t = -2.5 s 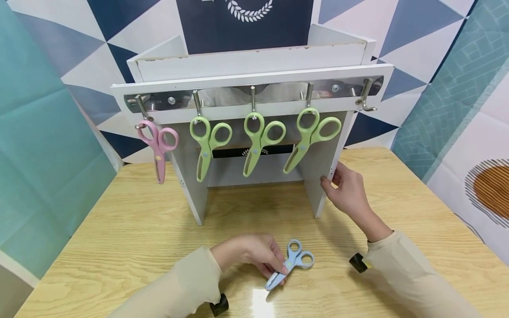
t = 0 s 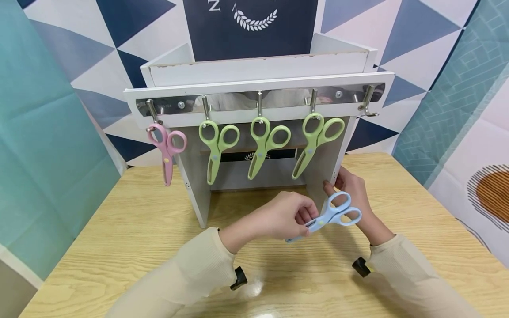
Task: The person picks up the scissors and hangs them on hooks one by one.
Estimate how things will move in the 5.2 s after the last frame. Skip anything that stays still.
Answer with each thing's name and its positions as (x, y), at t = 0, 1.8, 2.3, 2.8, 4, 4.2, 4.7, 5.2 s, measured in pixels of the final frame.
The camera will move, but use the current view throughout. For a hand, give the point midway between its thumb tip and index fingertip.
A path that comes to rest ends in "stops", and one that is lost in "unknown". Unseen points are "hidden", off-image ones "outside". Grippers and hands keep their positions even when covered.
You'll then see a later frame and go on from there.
light blue scissors: (325, 218) (361, 181) (376, 166) (376, 154) (377, 129) (374, 130) (368, 140) (362, 142)
left hand: (320, 229) (350, 190) (359, 179) (360, 166) (370, 148) (370, 148) (367, 155) (356, 166)
right hand: (333, 180) (330, 182) (331, 173) (337, 182) (339, 184) stops

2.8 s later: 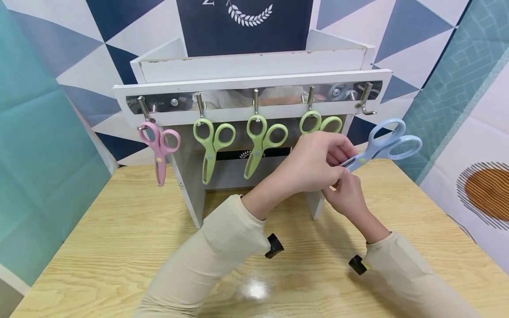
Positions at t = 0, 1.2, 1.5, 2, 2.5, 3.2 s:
light blue scissors: (371, 153) (372, 128) (369, 129) (364, 138) (358, 141) (356, 140)
left hand: (356, 165) (367, 147) (367, 147) (363, 154) (352, 165) (325, 198)

